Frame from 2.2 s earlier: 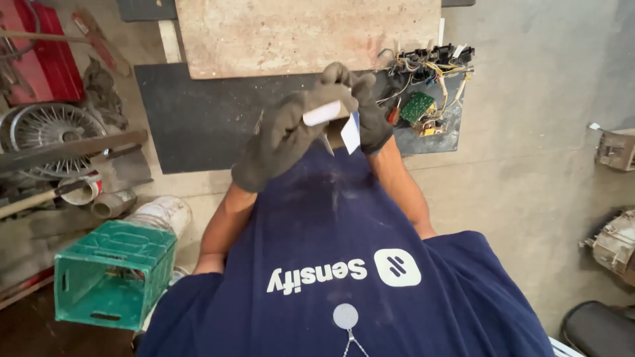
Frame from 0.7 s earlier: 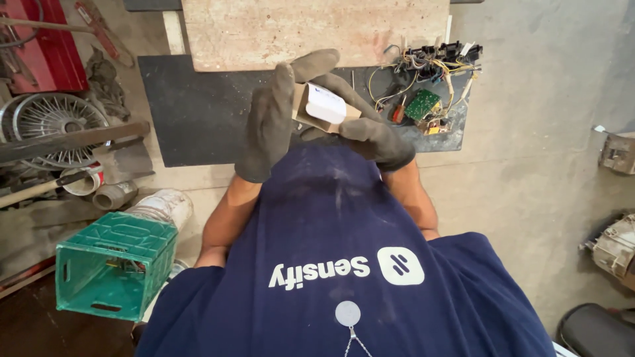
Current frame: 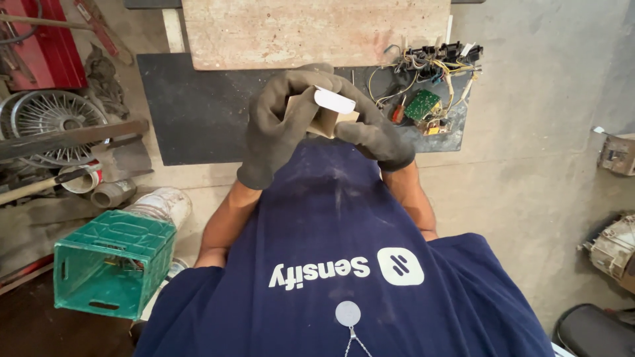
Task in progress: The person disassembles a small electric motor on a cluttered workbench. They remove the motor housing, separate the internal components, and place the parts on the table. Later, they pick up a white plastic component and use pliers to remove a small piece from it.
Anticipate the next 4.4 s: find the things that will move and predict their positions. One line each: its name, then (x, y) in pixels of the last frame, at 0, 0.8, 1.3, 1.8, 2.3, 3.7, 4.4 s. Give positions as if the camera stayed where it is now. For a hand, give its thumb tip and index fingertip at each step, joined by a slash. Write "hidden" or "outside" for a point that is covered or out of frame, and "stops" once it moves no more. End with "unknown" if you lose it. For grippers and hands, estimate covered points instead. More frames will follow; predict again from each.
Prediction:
small blue and white cardboard box: (323, 111) (324, 113) (331, 121) (355, 133) (358, 137) (12, 249) outside
left hand: (317, 87)/(329, 82) (306, 83)/(317, 92) (304, 102)/(316, 89) (342, 127)/(348, 91) (358, 131)/(344, 94) outside outside
right hand: (336, 128)/(319, 77) (353, 158)/(322, 88) (339, 131)/(316, 92) (356, 145)/(337, 115) (365, 146)/(344, 113) (7, 223)/(16, 226) outside

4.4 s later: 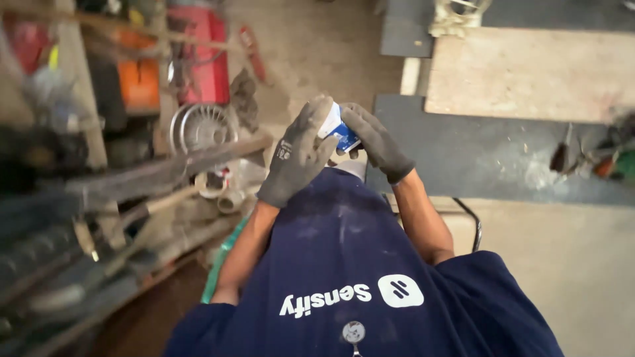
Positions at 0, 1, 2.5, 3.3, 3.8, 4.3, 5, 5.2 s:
small blue and white cardboard box: (339, 129) outside outside outside outside outside outside outside
white plastic fan housing: (458, 15) (458, 15) (458, 15) (458, 15) (458, 15) (458, 15) (425, 11) (410, 12)
left hand: (336, 139)/(330, 105) outside outside outside outside outside outside outside
right hand: (343, 112)/(333, 118) outside outside outside outside (461, 8)/(459, 25) (436, 15)/(427, 30) (424, 10)/(412, 29)

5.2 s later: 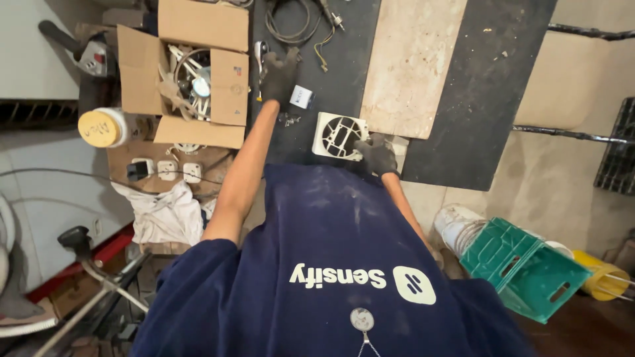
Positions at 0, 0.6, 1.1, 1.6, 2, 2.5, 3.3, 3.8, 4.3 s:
grey metal magnetron: outside outside outside outside (344, 47) (368, 111) (371, 141) (352, 136) (324, 136)
white plastic fan housing: (340, 137) (338, 151) stops
coiled black power cord: (295, 22) (295, 23) (309, 43) (309, 48) stops
left hand: (293, 54)/(283, 63) (306, 46)/(293, 47) (319, 50)/(307, 52) outside (340, 63)/(333, 38) (357, 142)/(349, 105) (341, 141)/(350, 115) (331, 128)/(338, 112) (315, 124)/(337, 143)
right hand: (356, 143)/(365, 149) (356, 128)/(367, 136) (346, 46)/(351, 52) (359, 95)/(361, 101) (379, 81)/(378, 54) (400, 105)/(371, 89) (361, 162)/(388, 130) (374, 158)/(375, 131) (366, 168)/(359, 140)

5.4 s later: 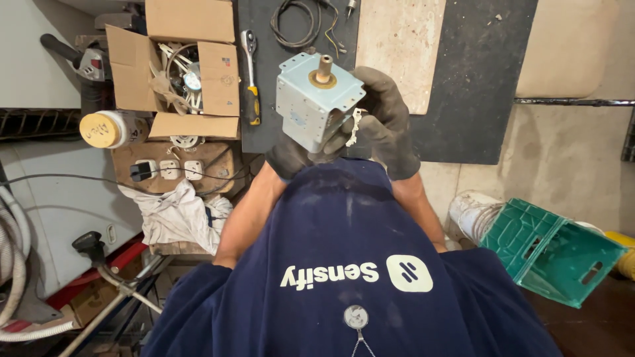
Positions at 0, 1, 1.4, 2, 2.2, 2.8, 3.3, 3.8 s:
grey metal magnetron: (316, 99) (366, 91) (388, 88) (371, 89) (363, 95) (329, 110) (334, 120) (330, 106)
left hand: (309, 84)/(341, 104) (360, 128)/(334, 78) (372, 129)/(353, 74) (349, 121)/(342, 75) (351, 133)/(338, 75) (344, 150)/(305, 84) (350, 163)/(305, 92) (339, 139)/(302, 85)
right hand: (363, 120)/(360, 70) (409, 94)/(382, 63) (433, 74)/(386, 52) (385, 116)/(405, 75) (373, 130)/(395, 89) (378, 134)/(382, 90) (384, 116)/(379, 119) (365, 165)/(373, 66)

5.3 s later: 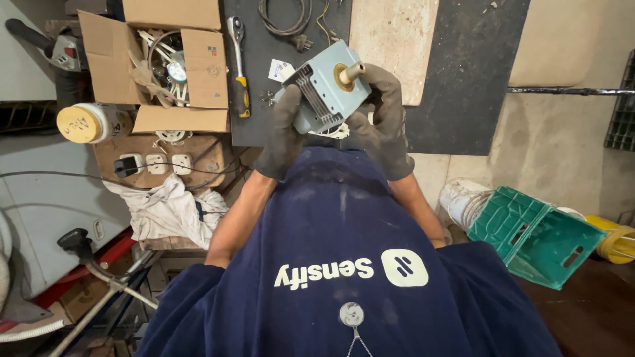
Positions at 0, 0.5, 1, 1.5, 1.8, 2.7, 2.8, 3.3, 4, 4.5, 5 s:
grey metal magnetron: (327, 87) (330, 83) (337, 81) (337, 80) (339, 81) (342, 82) (342, 82) (344, 82) (382, 89) (352, 70) (362, 68)
left hand: (296, 87)/(327, 77) (312, 95)/(314, 78) (322, 96)/(300, 64) (321, 96)/(313, 67) (323, 99)/(315, 68) (322, 106)/(302, 73) (322, 107)/(303, 72) (325, 109)/(304, 71) (355, 102)/(351, 77) (357, 86)/(328, 52) (369, 92)/(358, 44)
right hand: (351, 115)/(363, 70) (362, 100)/(365, 63) (372, 99)/(372, 59) (371, 93)/(372, 58) (375, 91)/(371, 59) (377, 95)/(372, 62) (377, 95)/(372, 61) (380, 108)/(377, 59) (411, 84)/(375, 74) (364, 82)/(376, 48) (367, 58)/(362, 58)

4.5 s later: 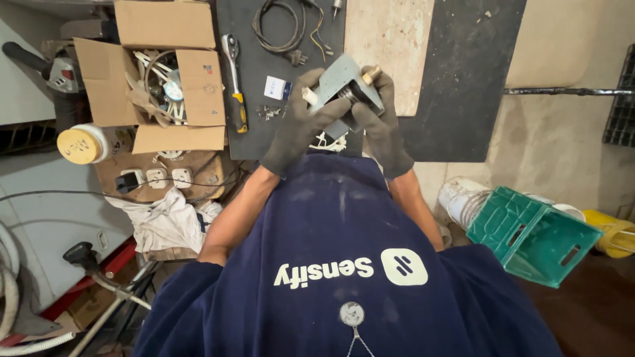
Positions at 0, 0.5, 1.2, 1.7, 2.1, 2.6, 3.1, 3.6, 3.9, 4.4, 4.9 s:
grey metal magnetron: (342, 95) (354, 88) (415, 63) stops
small round finned metal piece: hidden hidden outside outside (325, 9) (325, 80) (324, 104) (317, 103) (313, 91) (317, 70) (316, 89)
left hand: (347, 113)/(318, 77) (360, 113)/(349, 66) (284, 34)/(280, 24) outside (318, 16)/(298, 18) (319, 83)/(315, 76) (312, 99)/(310, 81) (314, 95)/(308, 112) (308, 88)/(304, 105) (318, 74)/(317, 73) (311, 94)/(308, 93)
right hand: (354, 107)/(366, 72) (358, 80)/(354, 76) (416, 51)/(426, 56) (444, 53)/(463, 50) (340, 37)/(350, 10) (330, 83)/(329, 72) (332, 101)/(329, 93) (323, 96)/(318, 88) (315, 86)/(314, 79) (321, 74)/(321, 65) (325, 96)/(328, 93)

